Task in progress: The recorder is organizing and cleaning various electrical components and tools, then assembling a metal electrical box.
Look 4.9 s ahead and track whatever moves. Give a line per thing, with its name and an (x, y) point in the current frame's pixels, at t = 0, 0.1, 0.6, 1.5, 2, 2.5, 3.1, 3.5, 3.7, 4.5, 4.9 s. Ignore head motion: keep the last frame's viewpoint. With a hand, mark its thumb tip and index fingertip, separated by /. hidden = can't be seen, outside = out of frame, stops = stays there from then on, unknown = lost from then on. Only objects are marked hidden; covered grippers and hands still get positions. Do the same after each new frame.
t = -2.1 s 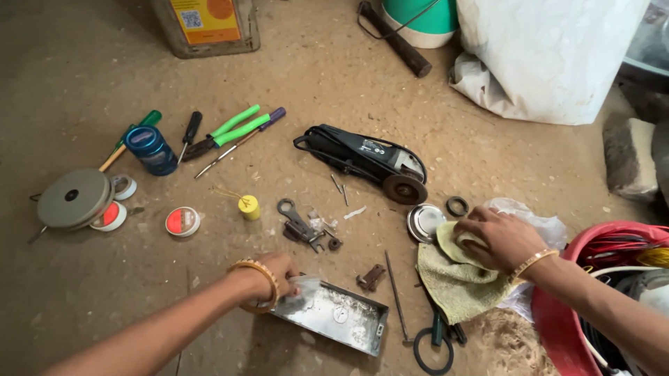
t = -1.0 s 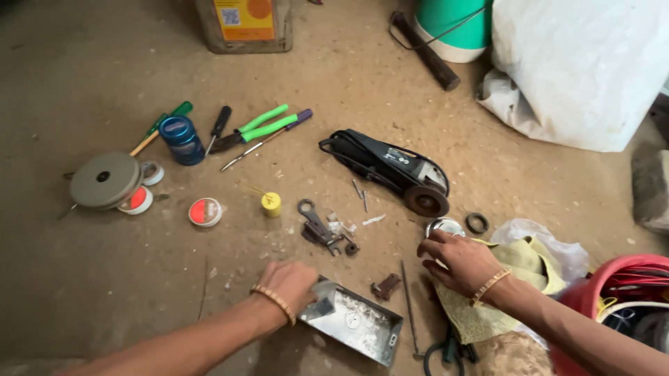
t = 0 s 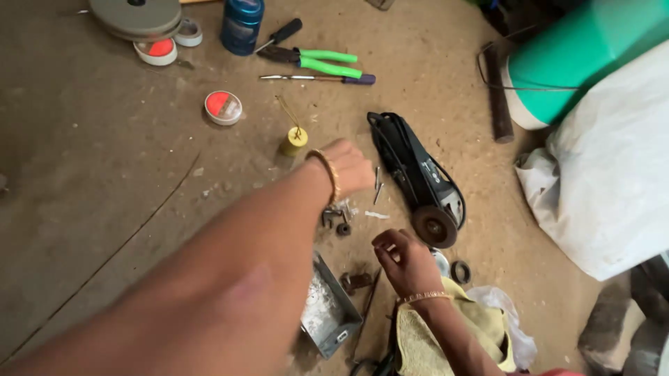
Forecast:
dark brown ceramic fuse piece: hidden hidden hidden hidden hidden hidden hidden hidden hidden (351, 186) (375, 189)
left hand: (357, 180)/(355, 183) (362, 183)/(360, 186) (339, 182)/(340, 183) (351, 184)/(348, 185) (312, 197)/(333, 188) (314, 198)/(324, 191) (334, 223)/(336, 219) (328, 232)/(331, 227) (326, 227)/(330, 223) (346, 195)/(334, 176) (368, 196)/(371, 184)
right hand: (379, 250)/(378, 245) (379, 253)/(378, 248) (373, 234)/(375, 214) (343, 220)/(356, 190) (344, 234)/(342, 204) (337, 233)/(338, 213) (345, 240)/(348, 232) (362, 213)/(368, 202) (317, 221)/(317, 205) (364, 201)/(378, 192) (385, 219)/(391, 207)

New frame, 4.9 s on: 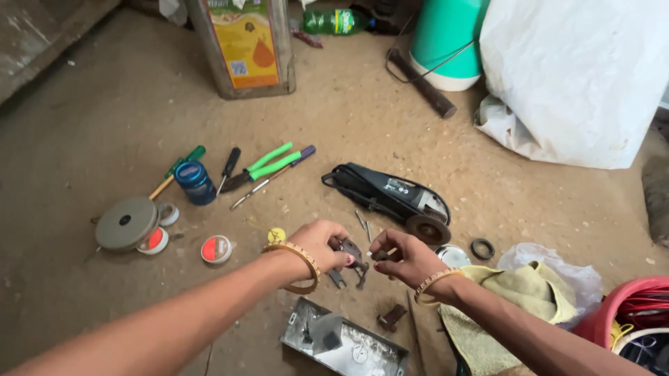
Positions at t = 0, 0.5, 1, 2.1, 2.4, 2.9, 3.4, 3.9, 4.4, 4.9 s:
yellow cloth: (512, 305) (512, 305) (512, 305) (459, 283) (463, 300) (456, 303) (450, 299) (450, 299) (450, 299) (443, 298)
dark brown ceramic fuse piece: (350, 253) (359, 243) (358, 238) (383, 245) (390, 247) (389, 240) (380, 222) (393, 232) (393, 234) (380, 242)
left hand: (349, 260)/(348, 247) (359, 253)/(362, 243) (350, 241)/(363, 225) (387, 250)/(395, 238) (383, 242)/(392, 232) (378, 234)/(385, 228) (371, 221)/(377, 213) (387, 231)/(388, 217) (395, 233)/(395, 232) (368, 234)/(376, 237)
right hand: (376, 267)/(375, 254) (375, 271)/(372, 260) (396, 269)/(394, 244) (408, 248)/(412, 234) (430, 238)/(432, 228) (434, 254)/(434, 235) (425, 251)/(415, 262) (426, 236)/(413, 231) (421, 235)/(422, 237) (437, 263)/(453, 255)

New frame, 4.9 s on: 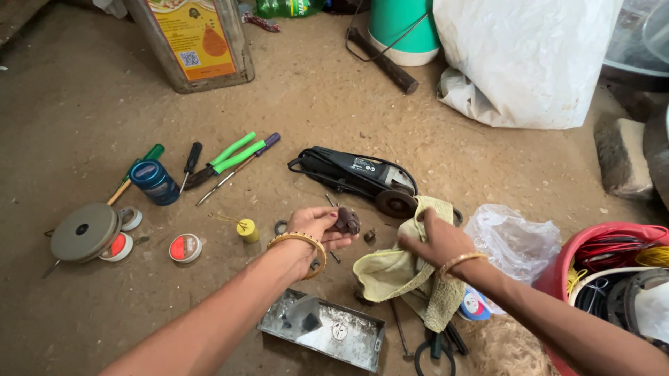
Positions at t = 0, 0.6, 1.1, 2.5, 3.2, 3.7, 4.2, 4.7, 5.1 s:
yellow cloth: (413, 266) (392, 238) (402, 207) (462, 221) stops
dark brown ceramic fuse piece: (347, 220) (362, 238) hidden (305, 239) (321, 255) (334, 273) (328, 303) (316, 324) (311, 325)
left hand: (334, 214)/(343, 215) (358, 236)/(357, 231) (371, 226)/(365, 224) (297, 232)/(301, 231) (312, 253)/(317, 246) (321, 280)/(311, 274) (273, 288)/(273, 280) (280, 289)/(286, 288) (288, 299)/(291, 296)
right hand: (405, 234)/(420, 224) (387, 239)/(385, 228) (395, 226)/(390, 212) (362, 233)/(357, 229) (347, 246)/(347, 245) (345, 271)/(344, 270) (342, 297)/(341, 296) (326, 315)/(325, 311) (323, 315)/(323, 310)

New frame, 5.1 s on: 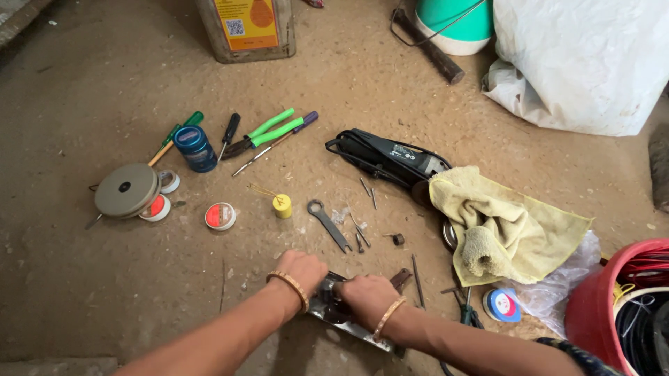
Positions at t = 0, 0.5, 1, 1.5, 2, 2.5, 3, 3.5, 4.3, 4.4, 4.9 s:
yellow cloth: (502, 225) (502, 225) (502, 225) (502, 225) (492, 229) (472, 254) (514, 230) (525, 232) stops
reddish-brown ceramic fuse piece: (400, 280) (400, 280) (400, 280) (400, 280) (400, 280) (400, 280) (400, 280) (392, 275) (384, 236) (382, 238) (379, 232)
small metal screw: (360, 243) (358, 237) (356, 230) (355, 224) (340, 216) (361, 226) (383, 236) (379, 245) (380, 218) (382, 217) (375, 212)
left hand: (312, 280)/(315, 278) (329, 245)/(327, 239) (335, 241)/(330, 235) (348, 219)/(349, 221) (346, 222)/(346, 215) (418, 241)/(424, 236) (381, 240)/(385, 245) (378, 248)/(383, 252) (380, 225)/(380, 224) (382, 224)/(382, 222) (381, 215)/(375, 216)
right hand: (348, 300)/(348, 296) (370, 252)/(364, 244) (364, 254)/(364, 247) (370, 231)/(369, 225) (476, 211)/(480, 195) (441, 235)/(434, 221) (487, 232)/(473, 215) (404, 272)/(402, 263) (400, 224)/(399, 224) (396, 231)/(396, 227) (385, 233)/(395, 219)

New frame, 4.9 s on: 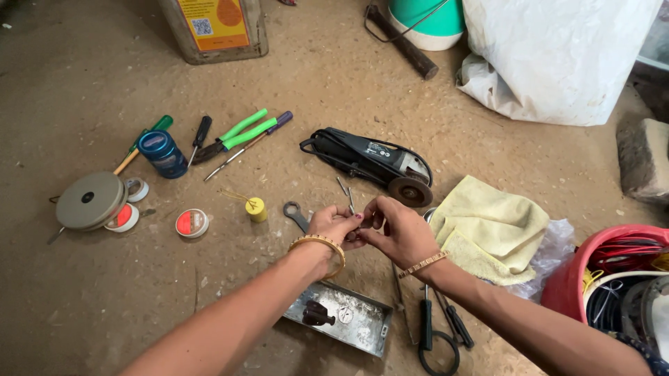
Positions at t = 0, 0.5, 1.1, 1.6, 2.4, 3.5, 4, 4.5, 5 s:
reddish-brown ceramic fuse piece: (355, 232) (356, 216) (355, 217) (354, 215) (359, 213) (362, 220) (366, 221) stops
small metal screw: (352, 211) (387, 204) (375, 217) (371, 211) (381, 213) (380, 213) (375, 220) (375, 217) (379, 214)
left hand: (359, 214)/(354, 215) (357, 219)/(357, 209) (354, 208)/(355, 207) (353, 205)/(358, 201) (365, 222)/(366, 215) (366, 227)/(370, 224) (369, 225)/(376, 227) (369, 219)/(378, 225) (359, 214)/(371, 220)
right hand: (361, 232)/(371, 218) (398, 214)/(402, 206) (384, 228)/(393, 222) (382, 221)/(388, 216) (393, 224)/(397, 220) (392, 212)/(396, 216) (384, 222)/(390, 221) (385, 220)/(389, 220) (389, 218)/(392, 221)

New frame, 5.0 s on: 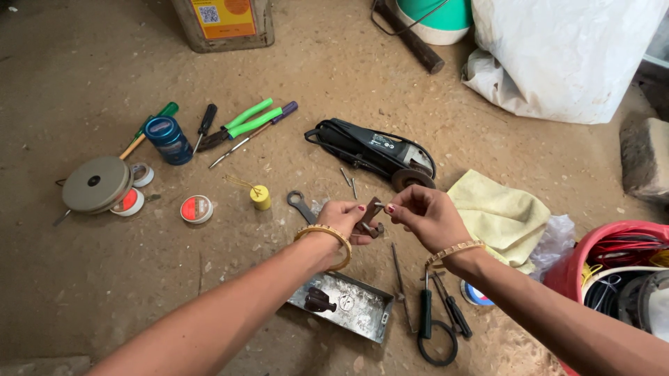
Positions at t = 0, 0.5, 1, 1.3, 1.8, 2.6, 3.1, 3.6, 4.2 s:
reddish-brown ceramic fuse piece: (370, 214) (371, 215) (373, 213) (375, 216) (368, 217) (372, 216) (369, 222) (363, 240) (367, 235)
small metal screw: (380, 205) (382, 204) (382, 210) hidden hidden hidden hidden (375, 229) (373, 226)
left hand: (360, 205)/(372, 211) (362, 203)/(376, 210) (372, 211)/(379, 217) (375, 216)/(383, 222) (359, 207)/(369, 208) (356, 217)/(363, 212) (358, 228)/(365, 219) (346, 245)/(347, 214) (365, 249)/(367, 227)
right hand: (390, 208)/(394, 212) (392, 208)/(396, 211) (388, 211)/(393, 213) (387, 216)/(386, 200) (382, 214)/(381, 208) (390, 205)/(381, 211) (387, 225)/(381, 216) (380, 249)/(383, 223) (382, 239)/(374, 217)

